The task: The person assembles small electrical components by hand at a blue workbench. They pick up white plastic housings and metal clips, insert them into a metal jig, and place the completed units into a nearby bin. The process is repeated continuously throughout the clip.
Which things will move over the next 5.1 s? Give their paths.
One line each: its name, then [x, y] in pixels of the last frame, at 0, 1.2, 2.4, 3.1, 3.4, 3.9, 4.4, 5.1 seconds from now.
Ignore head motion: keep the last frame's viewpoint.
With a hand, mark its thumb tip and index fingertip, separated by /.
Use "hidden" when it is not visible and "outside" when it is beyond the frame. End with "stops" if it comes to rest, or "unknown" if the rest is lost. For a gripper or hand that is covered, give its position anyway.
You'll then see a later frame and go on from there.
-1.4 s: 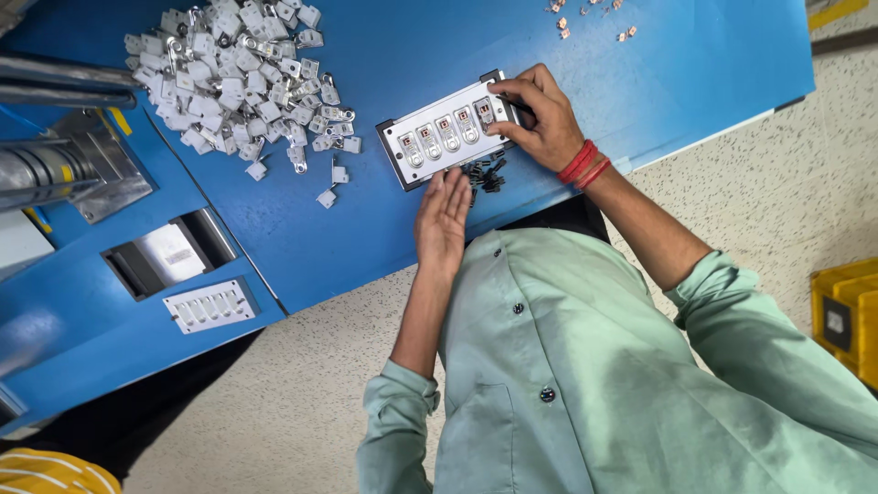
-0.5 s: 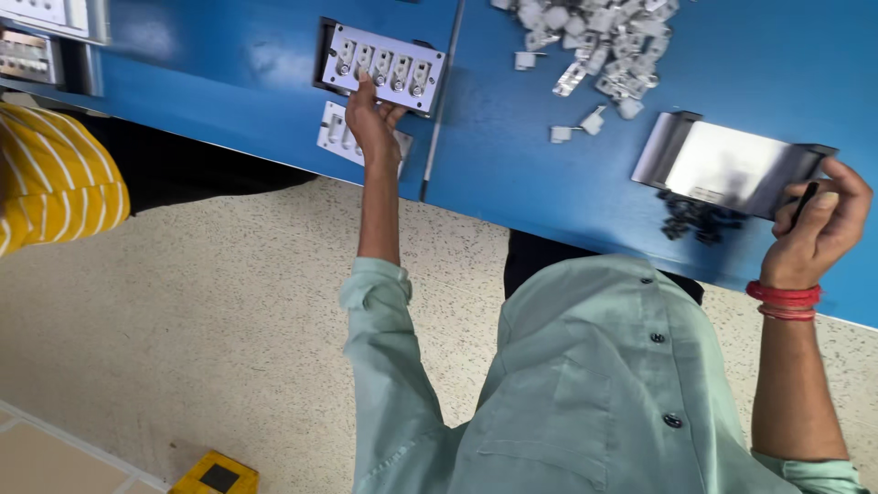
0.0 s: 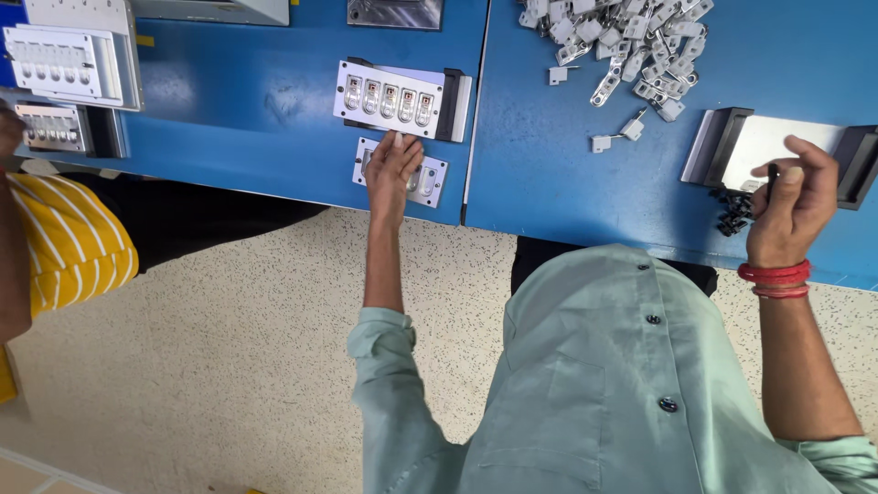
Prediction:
five-slot metal jig plate: [388, 99] [396, 101] [433, 103] stops
five-slot metal jig plate: [401, 172] [401, 172] [777, 160] [757, 173] [742, 152] stops
black tweezers: [772, 178] [751, 174] [877, 237] outside outside [844, 235] [785, 243] [750, 238]
left hand: [398, 141]/[396, 133] [413, 126]/[393, 124] [747, 213]/[813, 136] [743, 214]/[798, 164] [667, 223]/[687, 204] [652, 217]/[657, 203] [698, 220]/[704, 218] [694, 233]/[698, 217]
right hand: [791, 168]/[785, 154] [763, 169]/[761, 156] outside/[870, 224] outside outside [818, 226]/[831, 220] [757, 240]/[767, 229] [730, 243]/[737, 227]

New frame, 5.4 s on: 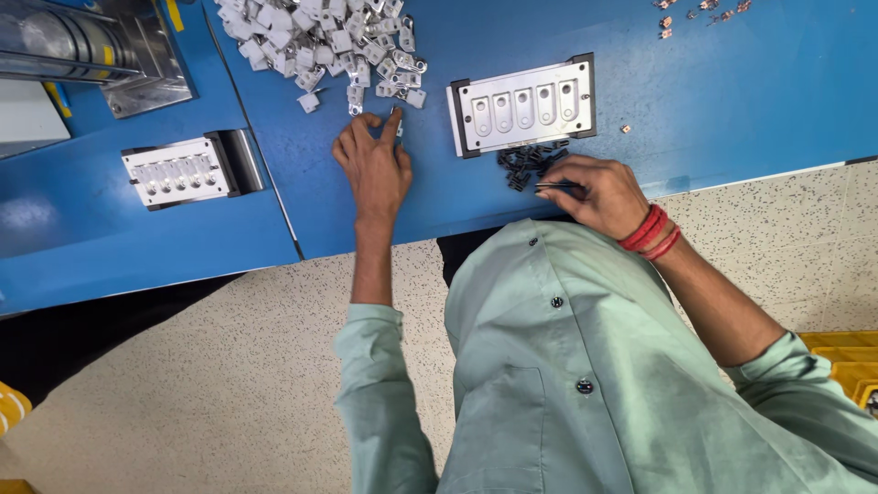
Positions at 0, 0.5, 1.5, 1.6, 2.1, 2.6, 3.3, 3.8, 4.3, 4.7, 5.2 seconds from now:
black tweezers: [561, 187] [579, 172] [583, 187] [606, 183] [666, 139] [631, 137] [560, 189] [556, 170] [588, 187] [589, 205] [623, 164]
white housing with metal tab: [395, 126] [517, 172] [517, 164] [494, 128] [481, 118] stops
white housing with metal tab: [385, 157] [385, 157] [385, 157] [385, 157] [385, 157] [385, 157] [388, 148] [507, 174] [517, 187] [532, 188] [485, 110]
left hand: [396, 152]/[394, 116] [524, 181]/[521, 154] [524, 177]/[524, 145] [508, 144]/[495, 115] [495, 169]/[505, 151] [506, 175]/[506, 160] [416, 147]/[395, 138] [500, 180]/[507, 159] [536, 190]/[533, 170] [547, 199]/[553, 170] [493, 123]/[479, 87]
right hand: [544, 197]/[545, 183] [544, 193]/[555, 176] [588, 209]/[592, 200] [598, 198]/[604, 188] [642, 137]/[647, 124] [598, 142]/[608, 124] [537, 210]/[540, 190] [530, 196]/[538, 178] [588, 203]/[591, 190] [575, 211]/[575, 202] [621, 174]/[629, 161]

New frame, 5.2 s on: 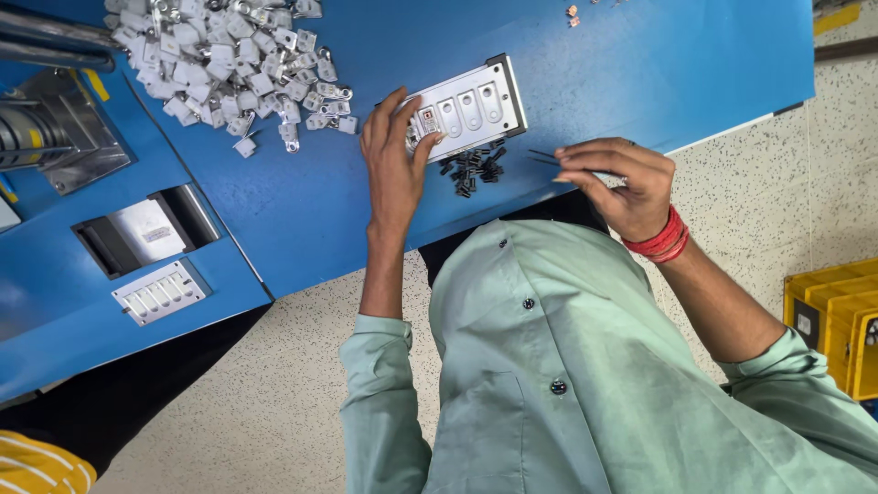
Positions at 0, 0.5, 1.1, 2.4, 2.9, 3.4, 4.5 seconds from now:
black tweezers: [562, 163] [625, 53] [567, 151] [522, 205] [512, 210] [520, 175] [532, 179]
white housing with metal tab: [429, 122] [451, 122] stops
white housing with metal tab: hidden hidden hidden [361, 107] [411, 172] hidden [471, 150]
left hand: [438, 135]/[418, 101] [466, 185]/[467, 167] [460, 184]/[457, 176] [378, 134]/[364, 117] [407, 191]/[395, 182] [494, 208]/[490, 181] [475, 164]/[465, 137]
right hand: [562, 174]/[568, 160] [589, 60]/[607, 47] [543, 163]/[549, 146] [504, 219]/[506, 202] [498, 227]/[497, 204] [501, 191]/[516, 179] [527, 188]/[528, 182]

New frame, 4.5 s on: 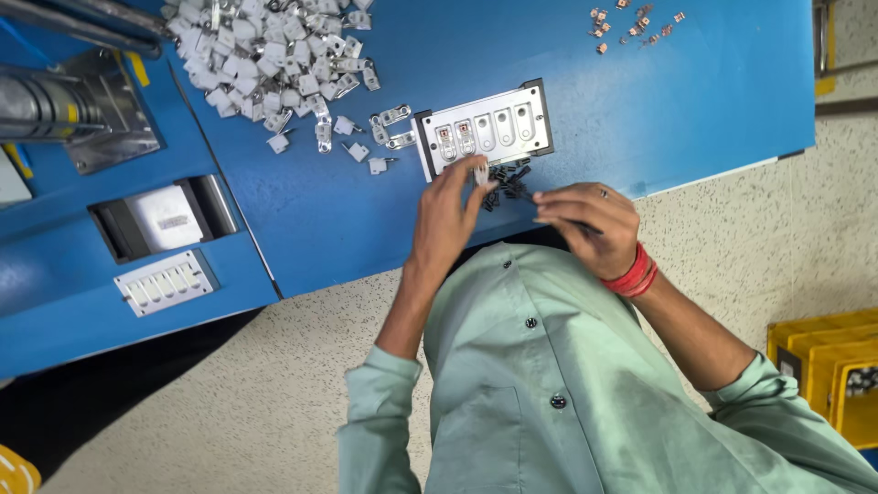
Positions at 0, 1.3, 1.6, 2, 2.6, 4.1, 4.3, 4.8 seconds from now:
black tweezers: [546, 206] [617, 125] [582, 190] [527, 206] [511, 205] [542, 201] [583, 191] [572, 142]
white housing with metal tab: [483, 174] [485, 141] stops
white housing with metal tab: [379, 165] [379, 165] [379, 165] [379, 165] [379, 170] [501, 183] [508, 137] [502, 135]
left hand: [489, 188]/[482, 162] [469, 206]/[459, 198] [483, 211]/[484, 196] [494, 210]/[497, 204] [389, 179]/[374, 167] [502, 191]/[504, 163] [522, 147]/[510, 118] [511, 153]/[489, 126]
right hand: [541, 214]/[543, 208] [597, 119]/[601, 112] [555, 198]/[558, 184] [511, 220]/[520, 201] [495, 226]/[501, 207] [549, 225]/[557, 215] [574, 200]/[585, 191] [559, 155]/[561, 125]

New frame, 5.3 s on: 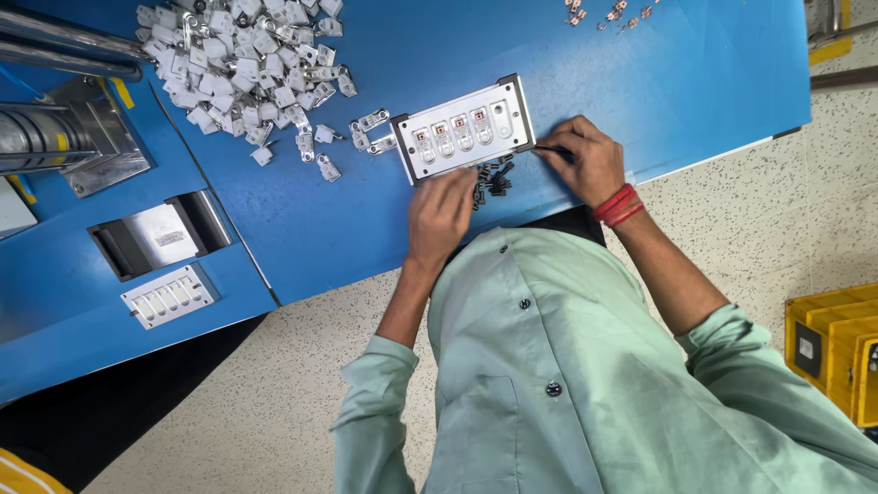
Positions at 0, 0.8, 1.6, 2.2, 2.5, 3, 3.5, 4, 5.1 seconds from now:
five-slot metal jig plate: [462, 130] [462, 130] [462, 130] [462, 130] [462, 130] [462, 130] [462, 130] [462, 130] [275, 183]
black tweezers: [553, 148] [531, 189] [507, 195] [502, 185] [497, 203] [519, 198] [501, 207] [561, 165] [583, 133]
white housing with metal tab: [381, 144] [381, 144] [381, 144] [365, 140] [384, 187] [477, 212] [463, 191] [495, 123] hidden
white housing with metal tab: [373, 119] [373, 119] [373, 119] [365, 123] [372, 174] stops
left hand: [472, 182]/[470, 166] [487, 202]/[491, 192] [474, 194]/[485, 187] [372, 166]/[372, 127] [389, 194]/[381, 182] [479, 226]/[481, 197] [477, 196]/[473, 171] [507, 136]/[495, 108] [269, 210]/[271, 199]
right hand: [538, 153]/[544, 143] [513, 203]/[508, 195] [484, 213]/[485, 197] [486, 198]/[483, 180] [478, 216]/[478, 197] [483, 212]/[498, 206] [514, 221]/[507, 216] [564, 180]/[571, 172] [580, 128]/[582, 129]

